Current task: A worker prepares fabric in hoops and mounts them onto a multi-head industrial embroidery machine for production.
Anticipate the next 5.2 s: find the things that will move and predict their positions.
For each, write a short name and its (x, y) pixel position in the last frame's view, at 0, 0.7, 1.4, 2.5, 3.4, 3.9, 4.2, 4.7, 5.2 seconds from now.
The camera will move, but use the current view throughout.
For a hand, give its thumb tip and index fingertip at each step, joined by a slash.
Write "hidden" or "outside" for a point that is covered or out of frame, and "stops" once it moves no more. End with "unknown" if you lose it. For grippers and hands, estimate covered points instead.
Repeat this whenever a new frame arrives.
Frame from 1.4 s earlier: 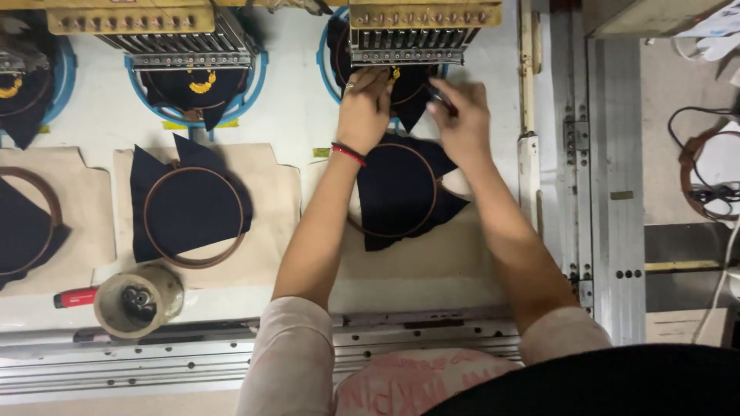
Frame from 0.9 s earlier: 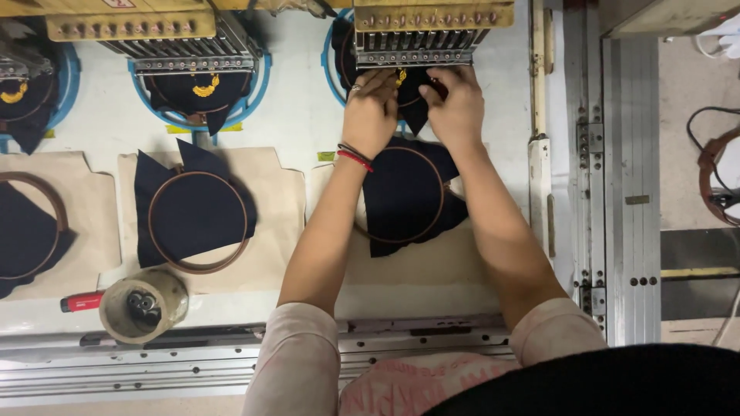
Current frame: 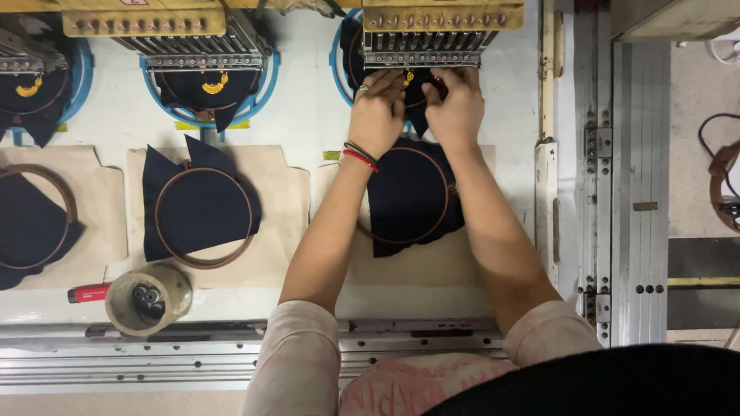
red thread snips: (438, 87) (438, 89) (438, 88) (479, 135) (483, 153) (461, 181) (452, 197) (454, 205) (454, 205)
left hand: (397, 96)/(405, 80) (396, 95)/(405, 77) (403, 92)/(405, 78) (404, 70)/(410, 56) (410, 145)/(410, 138) (411, 159)/(415, 153) (423, 167)/(426, 165) (420, 70)/(434, 56) (420, 46)/(434, 46)
right hand: (429, 84)/(431, 72) (430, 84)/(431, 74) (427, 82)/(432, 74) (474, 138)/(485, 130) (474, 157)/(479, 147) (433, 192)/(434, 178) (446, 195)/(426, 162) (459, 40)/(460, 52) (448, 41)/(453, 47)

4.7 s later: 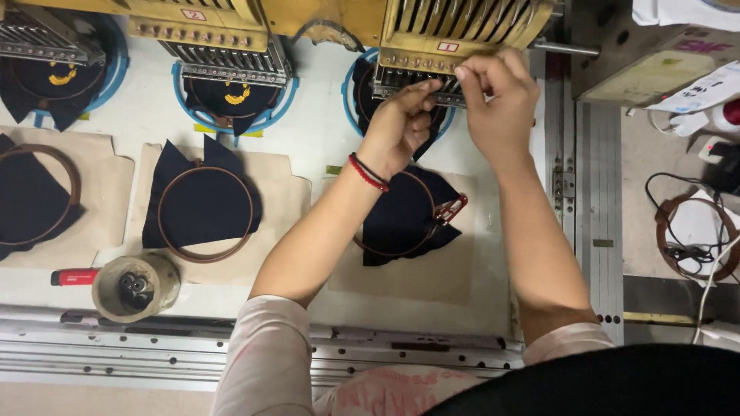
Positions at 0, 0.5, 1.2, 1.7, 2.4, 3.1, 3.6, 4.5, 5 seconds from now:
left hand: (427, 91)/(439, 82) (428, 73)/(439, 74) (403, 157)/(407, 155) (416, 108)/(417, 106) (416, 101)/(416, 105) (403, 117)/(412, 121) (413, 118)/(416, 111) (409, 115)/(406, 117) (409, 115)/(404, 121)
right hand: (462, 65)/(462, 75) (454, 63)/(457, 69) (418, 172)/(411, 154) (440, 92)/(437, 93) (437, 94)/(434, 93) (420, 118)/(420, 119) (422, 112)/(420, 111) (423, 107)/(426, 121) (422, 107)/(425, 120)

